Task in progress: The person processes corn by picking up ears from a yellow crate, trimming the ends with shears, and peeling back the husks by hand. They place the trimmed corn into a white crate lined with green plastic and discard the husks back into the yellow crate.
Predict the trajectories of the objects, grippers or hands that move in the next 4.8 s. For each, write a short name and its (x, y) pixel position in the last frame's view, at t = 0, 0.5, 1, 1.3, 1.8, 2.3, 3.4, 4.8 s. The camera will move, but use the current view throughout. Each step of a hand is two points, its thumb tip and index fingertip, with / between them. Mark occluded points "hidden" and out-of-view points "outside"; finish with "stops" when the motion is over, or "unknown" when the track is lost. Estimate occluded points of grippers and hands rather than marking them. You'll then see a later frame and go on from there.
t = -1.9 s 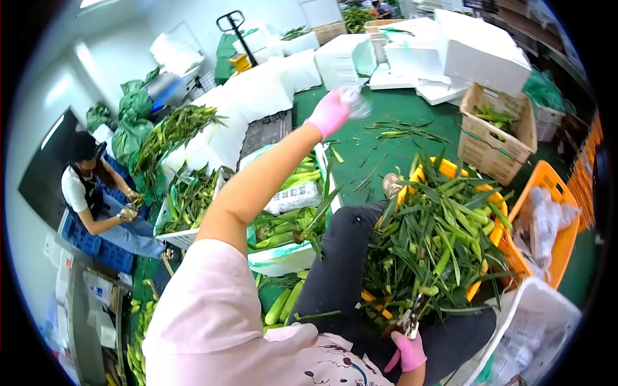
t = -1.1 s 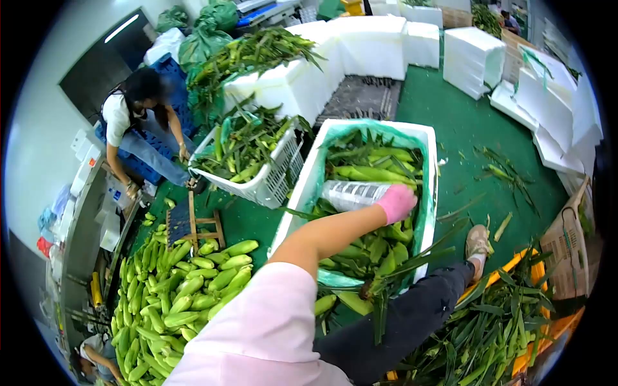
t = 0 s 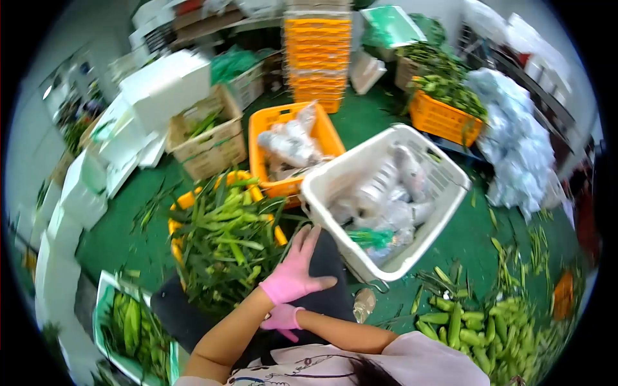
red-handled pruning shears: (252, 314) (253, 317) (241, 304) (226, 306) (247, 274) (252, 277) (229, 287) (260, 311)
green ear of corn: hidden hidden (152, 323) (108, 318) (210, 292) (213, 299) (164, 282) hidden
left hand: (324, 274)/(306, 220) (129, 371)/(127, 368) (153, 331)/(147, 331) (113, 324)/(110, 316) (215, 316)/(208, 294) (203, 303)/(225, 300) (176, 277)/(161, 268) unknown
right hand: (266, 328)/(264, 318) (257, 324)/(252, 317) (244, 315)/(241, 314) (228, 322)/(219, 306) (255, 290)/(237, 262) (256, 292)/(252, 289) (228, 304)/(222, 290) (257, 326)/(253, 321)

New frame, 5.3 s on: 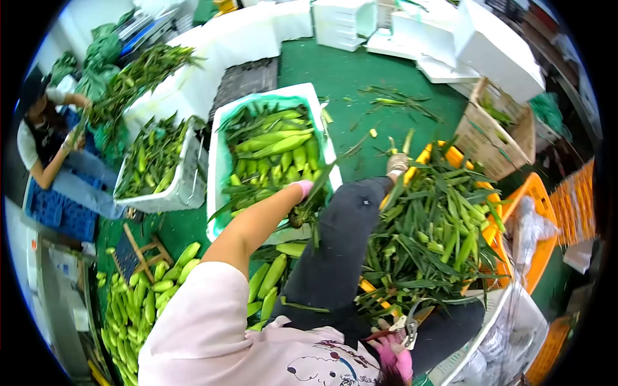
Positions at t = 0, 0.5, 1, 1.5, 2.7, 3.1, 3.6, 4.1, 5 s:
red-handled pruning shears: (406, 328) (422, 318) (452, 312) (465, 306) (460, 304) (480, 301) (466, 299) (426, 334) (419, 325)
green ear of corn: (295, 198) (333, 210) (431, 278) (430, 284) (411, 294) (399, 275) (392, 263) (386, 312) (383, 306)
left hand: (312, 189)/(308, 190) (324, 209)/(357, 204) (416, 285)/(454, 266) (432, 278)/(440, 266) (420, 307)/(424, 286) (395, 265)/(414, 259) (404, 271)/(399, 241) (406, 311)/(408, 316) (401, 305)/(404, 299)
right hand: (396, 345)/(392, 322) (407, 338)/(406, 308) (438, 326)/(453, 295) (463, 320)/(450, 305) (444, 303)/(446, 292) (464, 303)/(468, 286) (452, 302)/(468, 281) (412, 344)/(416, 323) (401, 340)/(401, 319)

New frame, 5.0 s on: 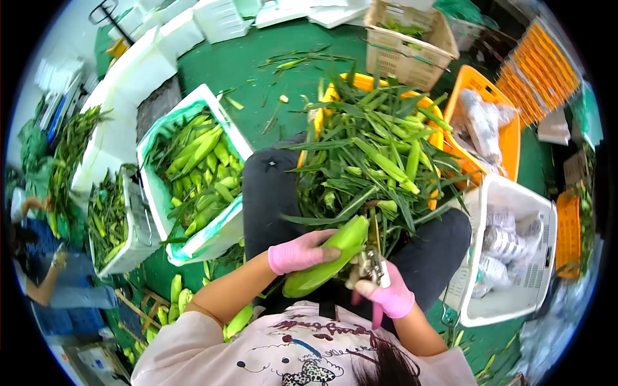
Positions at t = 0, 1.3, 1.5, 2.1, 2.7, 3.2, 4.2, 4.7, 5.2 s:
red-handled pruning shears: (375, 262) (333, 252) (328, 242) (383, 239) (428, 240) (407, 252) (442, 286) (387, 265) (386, 253)
green ear of corn: hidden (212, 186) (196, 175) (328, 226) (314, 224) (348, 202) (433, 256) (358, 244) (334, 246)
left hand: (337, 249)/(349, 241) (209, 191)/(207, 187) (189, 184)/(205, 192) (316, 254)/(320, 229) (296, 236)/(334, 260) (332, 224)/(337, 191) (383, 193)/(377, 176) (358, 250)/(360, 222) (328, 245)/(341, 250)
right hand: (359, 287)/(353, 264) (327, 288)/(309, 266) (321, 271)/(320, 238) (379, 257)/(388, 222) (423, 266)/(399, 260) (403, 274)/(389, 265) (418, 298)/(434, 265) (374, 288)/(380, 254) (374, 273)/(376, 257)

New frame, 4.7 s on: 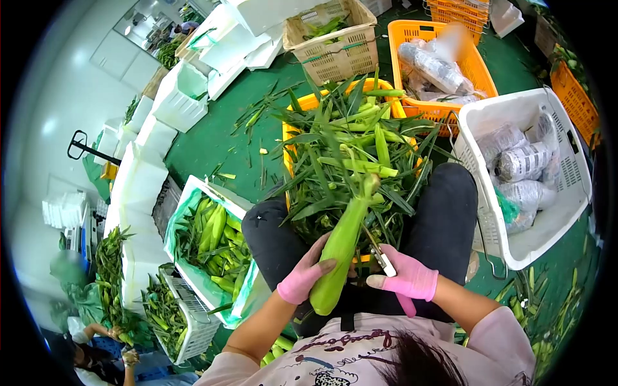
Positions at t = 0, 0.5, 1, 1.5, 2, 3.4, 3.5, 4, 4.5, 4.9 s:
red-handled pruning shears: (380, 258) (373, 248) (381, 233) (380, 253) (338, 264) (324, 274) (327, 279) (384, 237) (389, 253) (386, 222)
green ear of corn: (340, 253) (324, 262) (340, 252) (325, 267) (290, 281) hidden hidden hidden hidden hidden
green ear of corn: hidden hidden hidden hidden hidden (212, 280) (227, 278) (340, 240) (323, 273) (323, 254)
left hand: (334, 259)/(338, 232) (310, 265)/(338, 262) (336, 260)/(330, 229) (342, 299)/(353, 248) (284, 301)/(296, 274) (201, 284)/(226, 274) (212, 283)/(237, 260) (346, 269)/(328, 231) (325, 277)/(343, 254) (321, 260)/(340, 241)
right hand: (370, 285)/(375, 250) (367, 271)/(368, 255) (365, 254)/(361, 247) (365, 273)/(352, 260) (339, 289)/(319, 271) (327, 301)/(310, 276) (326, 312)/(310, 275) (364, 262)/(368, 224) (381, 278)/(367, 244) (383, 249)/(374, 248)

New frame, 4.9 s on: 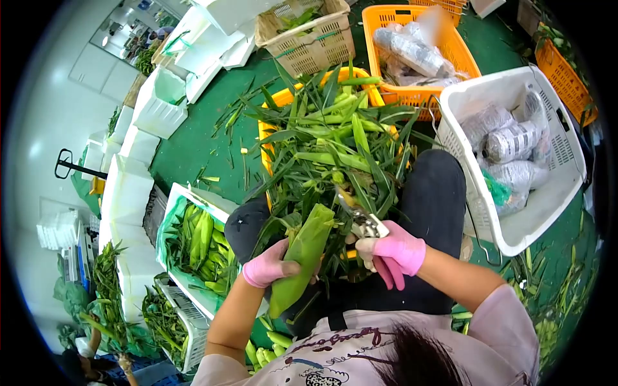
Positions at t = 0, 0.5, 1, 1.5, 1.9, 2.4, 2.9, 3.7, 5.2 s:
red-handled pruning shears: (364, 222) (360, 229) (347, 256) (335, 285) (317, 173) (378, 215) (454, 223) (394, 218) (299, 301)
green ear of corn: (301, 259) (312, 241) (282, 209) (286, 237) (270, 263) (342, 245) (404, 236) (322, 266) outside
left hand: (297, 267)/(319, 243) (318, 251)/(320, 219) (247, 209)/(254, 192) (259, 211)/(286, 211) (244, 240)/(275, 223) (346, 263)/(342, 221) (321, 177)/(289, 182) (278, 266)/(303, 277) outside
right hand: (362, 251)/(353, 249) (351, 262)/(343, 241) (334, 281)/(333, 251) (333, 306)/(323, 285) (321, 180)/(313, 181) (364, 243)/(356, 230) (431, 241)/(427, 220) (391, 236)/(373, 219) (300, 308)/(294, 296)

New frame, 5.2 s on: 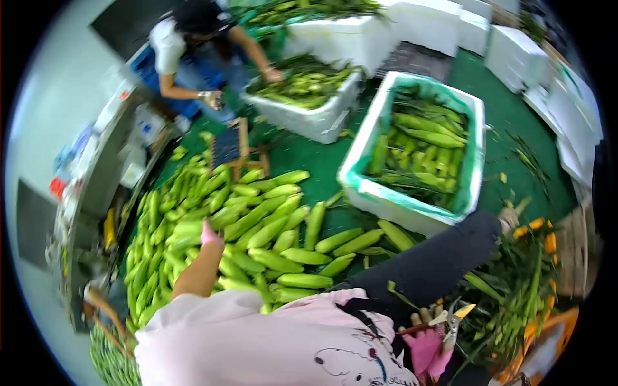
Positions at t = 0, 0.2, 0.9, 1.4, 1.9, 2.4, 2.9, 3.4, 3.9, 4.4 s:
red-handled pruning shears: (444, 325) (448, 337) (470, 337) (487, 353) (487, 365) (479, 360) (485, 372) outside outside (492, 379)
green ear of corn: hidden hidden (475, 171) (492, 326) (501, 323) (507, 342) (498, 349) (493, 385) (522, 360) (515, 331)
left hand: (212, 217)/(217, 219) (316, 184)/(319, 179) (473, 163)/(476, 176) (474, 338)/(485, 327) (505, 326)/(498, 328) (506, 347)/(522, 327) (518, 319)/(523, 315) (532, 354)/(540, 346) (523, 321)/(530, 300) (523, 337)/(525, 322)
right hand: (450, 339)/(439, 309) (434, 359)/(434, 320) (456, 346)/(466, 318) (471, 360)/(503, 341) (478, 363)/(485, 353) (474, 347)/(490, 354) (480, 366)/(494, 353) outside (494, 385)/(509, 373) (490, 378)/(497, 365)

